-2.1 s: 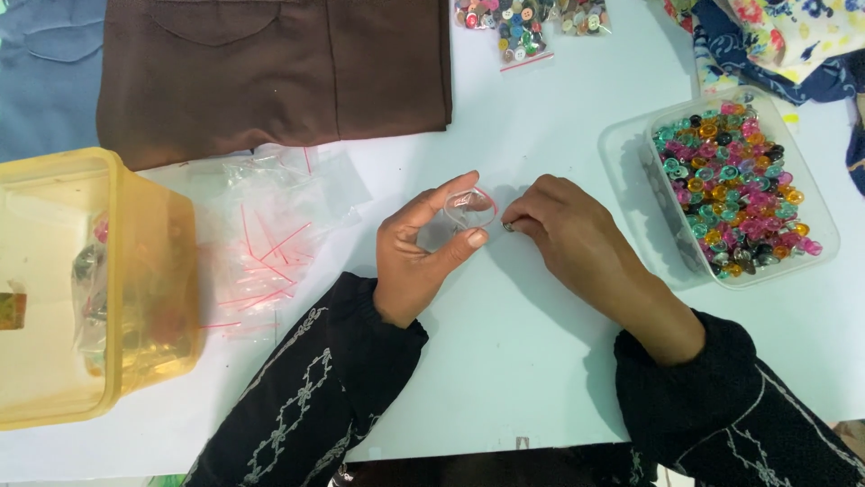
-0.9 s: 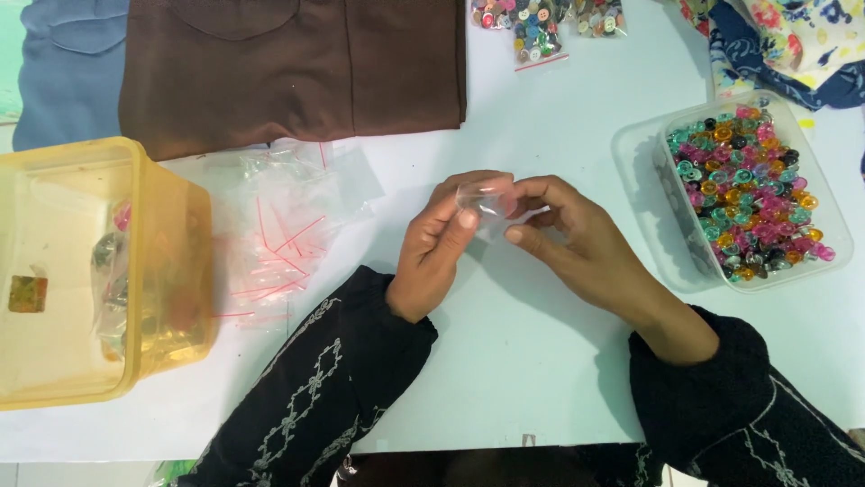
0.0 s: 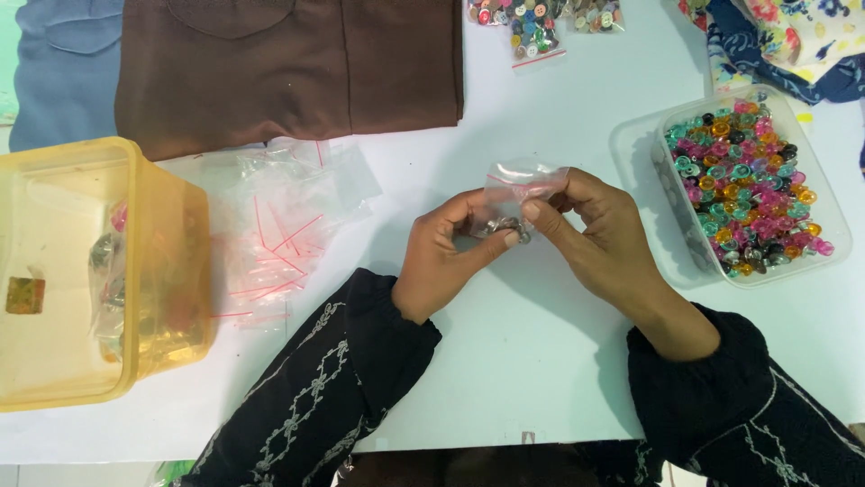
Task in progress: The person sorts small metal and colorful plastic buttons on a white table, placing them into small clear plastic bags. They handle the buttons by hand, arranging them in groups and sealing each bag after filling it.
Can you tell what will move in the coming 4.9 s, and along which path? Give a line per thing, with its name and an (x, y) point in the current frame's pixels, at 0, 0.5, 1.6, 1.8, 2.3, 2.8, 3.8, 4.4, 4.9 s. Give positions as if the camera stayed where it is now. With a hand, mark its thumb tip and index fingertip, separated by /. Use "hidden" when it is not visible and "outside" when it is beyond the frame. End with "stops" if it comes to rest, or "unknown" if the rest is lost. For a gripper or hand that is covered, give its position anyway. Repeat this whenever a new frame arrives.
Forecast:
small clear zip bag with red seal: (519, 203) (500, 219) (508, 216) (522, 202) (504, 198) (503, 188) (499, 201) (507, 199) (520, 190)
left hand: (516, 238)/(509, 194) (490, 210)/(492, 192) (501, 216)/(493, 193) (501, 221)/(496, 203) (469, 196)/(493, 176) (465, 194)/(482, 176) (490, 221)/(475, 167) (498, 223)/(483, 168) (499, 227)/(480, 162)
right hand: (523, 201)/(518, 209) (511, 214)/(506, 213) (513, 212)/(512, 209) (536, 187)/(532, 189) (544, 182)/(531, 163) (524, 201)/(526, 185) (533, 204)/(527, 167) (513, 222)/(506, 204) (518, 208)/(515, 199)

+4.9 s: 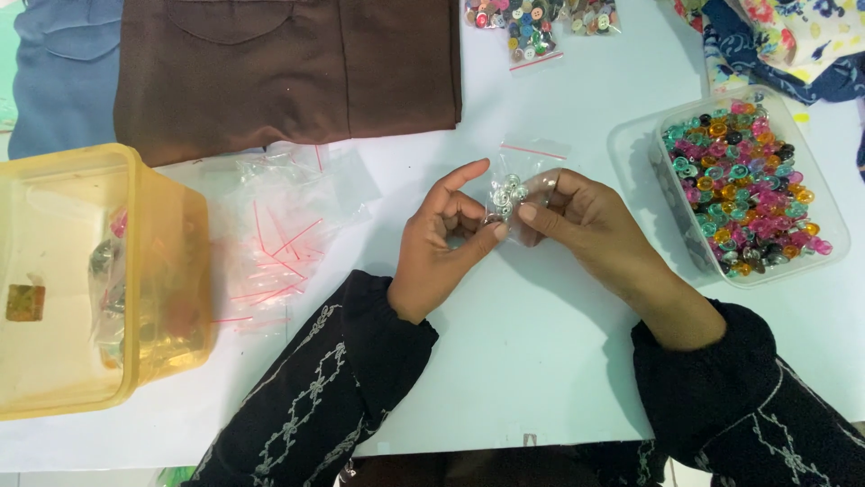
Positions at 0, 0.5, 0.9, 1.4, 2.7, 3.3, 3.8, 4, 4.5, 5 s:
small clear zip bag with red seal: (519, 193) (521, 205) (517, 216) (499, 235) (499, 210) (507, 222) (540, 171) (505, 195) (502, 208) (496, 218)
left hand: (499, 230)/(479, 166) (495, 228)/(486, 172) (496, 225)/(489, 179) (491, 208)/(490, 207) (498, 214)/(503, 168) (498, 213)/(501, 203) (466, 202)/(486, 214) (458, 192)/(505, 205) (497, 216)/(501, 180) (498, 222)/(500, 206)
right hand: (517, 211)/(514, 202) (509, 211)/(509, 212) (509, 220)/(511, 216) (514, 215)/(511, 216) (542, 187)/(538, 164) (520, 210)/(519, 204) (564, 168)/(565, 163) (523, 214)/(516, 200) (533, 200)/(541, 157) (514, 226)/(524, 170)

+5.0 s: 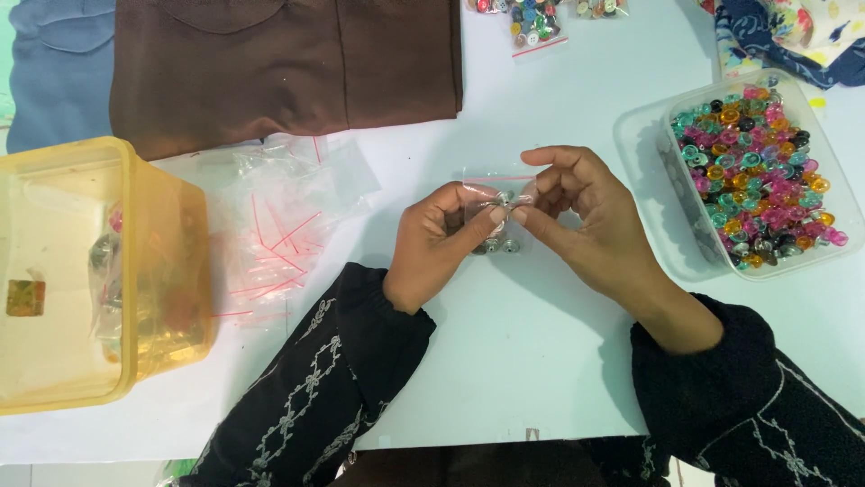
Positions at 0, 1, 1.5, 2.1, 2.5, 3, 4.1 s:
small clear zip bag with red seal: (496, 210) (518, 195) (522, 187) (521, 197) (508, 204) (510, 211) (39, 354)
left hand: (498, 214)/(501, 197) (511, 237)/(503, 181) (506, 229)/(500, 175) (498, 206)/(503, 200) (491, 203)/(496, 198) (487, 221)/(493, 197) (49, 353)/outside
right hand: (515, 218)/(524, 160) (514, 205)/(521, 189) (540, 174)/(529, 179) (513, 205)/(514, 211) (514, 203)/(509, 215) (519, 203)/(515, 200) (76, 349)/(58, 323)

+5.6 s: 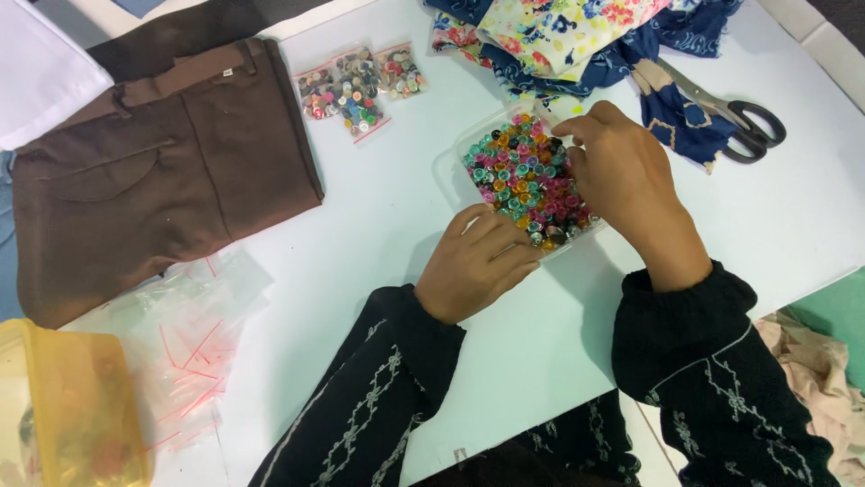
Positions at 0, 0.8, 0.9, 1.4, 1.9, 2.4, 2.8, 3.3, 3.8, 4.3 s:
bunch of translucent teal buttons: hidden hidden hidden hidden (533, 165) (537, 166) (535, 171) (528, 140) (483, 163) (349, 268)
left hand: (540, 260)/(536, 250) (466, 163)/(487, 158) (471, 161)/(488, 163) (491, 217)/(513, 204) (512, 196)/(518, 208) (513, 196)/(520, 177) (521, 196)/(517, 184) (516, 171)/(515, 161) (476, 187)/(477, 181) (370, 263)/(368, 250)
right hand: (578, 149)/(562, 132) (533, 173)/(511, 157) (536, 171)/(513, 156) (541, 168)/(524, 160) (573, 164)/(544, 163) (559, 181)/(531, 174) (547, 189)/(527, 179) (529, 163)/(522, 144) (497, 183)/(486, 165) (383, 266)/(380, 264)

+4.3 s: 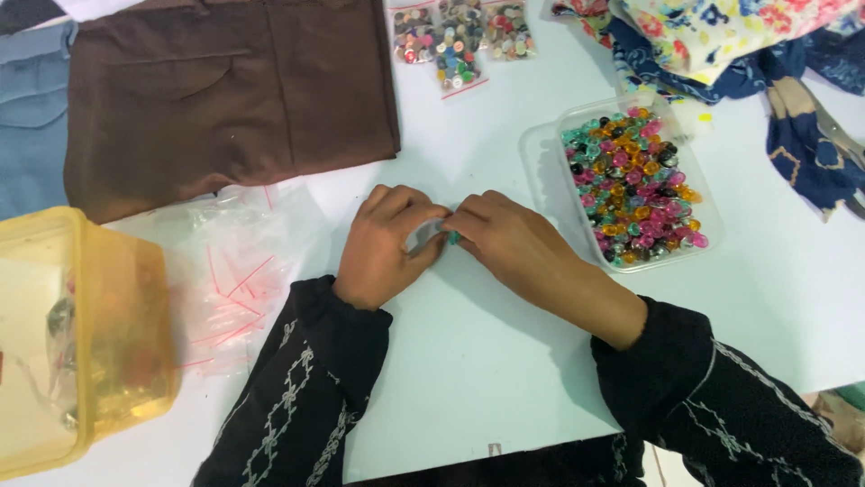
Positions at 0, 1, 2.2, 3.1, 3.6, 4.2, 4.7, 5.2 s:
bunch of translucent teal buttons: (449, 234) (427, 251) stops
bunch of translucent teal buttons: hidden hidden hidden (594, 180) (597, 183) (601, 167) (455, 232) (463, 235)
small black button: hidden hidden hidden (587, 152) (579, 155) (576, 140) (428, 223) (427, 232)
left hand: (442, 230)/(447, 217) (472, 240)/(477, 201) (594, 163)/(618, 157) (585, 159)/(609, 148) (578, 161)/(599, 150) (580, 144)/(594, 131) (427, 228)/(440, 203) (433, 281)/(424, 212)
right hand: (459, 237)/(455, 234) (505, 238)/(498, 224) (642, 182)/(647, 176) (609, 184)/(597, 169) (600, 186)/(598, 174) (600, 174)/(601, 157) (464, 245)/(469, 241) (472, 256)/(460, 217)

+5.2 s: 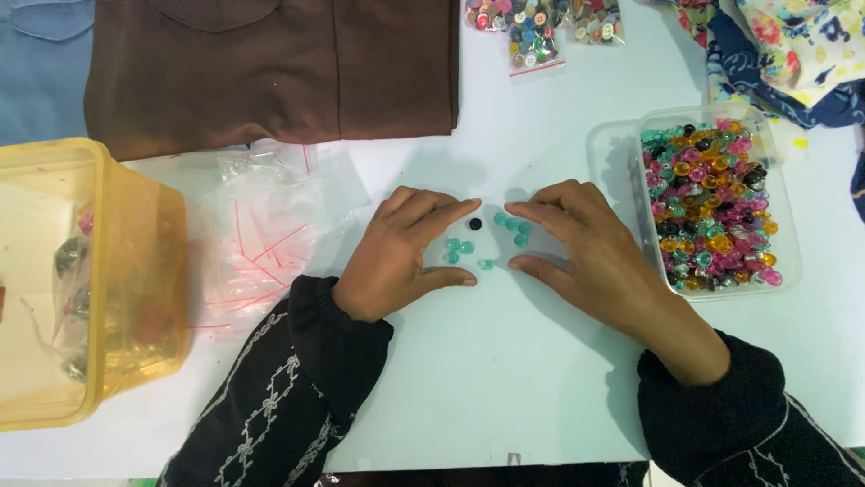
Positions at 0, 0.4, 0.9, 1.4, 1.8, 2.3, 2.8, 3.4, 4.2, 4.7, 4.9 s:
bunch of translucent teal buttons: (462, 252) (462, 252) (462, 252) (462, 252) (462, 252) (462, 252) (454, 237) (460, 233) stops
bunch of translucent teal buttons: (514, 227) (514, 227) (514, 227) (514, 227) (514, 227) (514, 227) (490, 226) (497, 226) (495, 226) (486, 232) (485, 233)
left hand: (473, 276)/(478, 201) (476, 265)/(479, 186) (496, 252)/(506, 193) (707, 282)/(695, 288) (697, 278)/(690, 275) (525, 276)/(508, 201) (480, 248)/(483, 207) (478, 253)/(479, 213) (466, 237)/(467, 218) stops
right hand: (520, 256)/(513, 211) (490, 238)/(470, 229) (577, 197)/(574, 195) (719, 155)/(708, 146) (663, 157)/(661, 151) (531, 254)/(530, 201) (492, 235)/(481, 205) (521, 220)/(506, 192) (512, 220)/(505, 207) (500, 228)/(488, 218) (507, 223)/(497, 213)

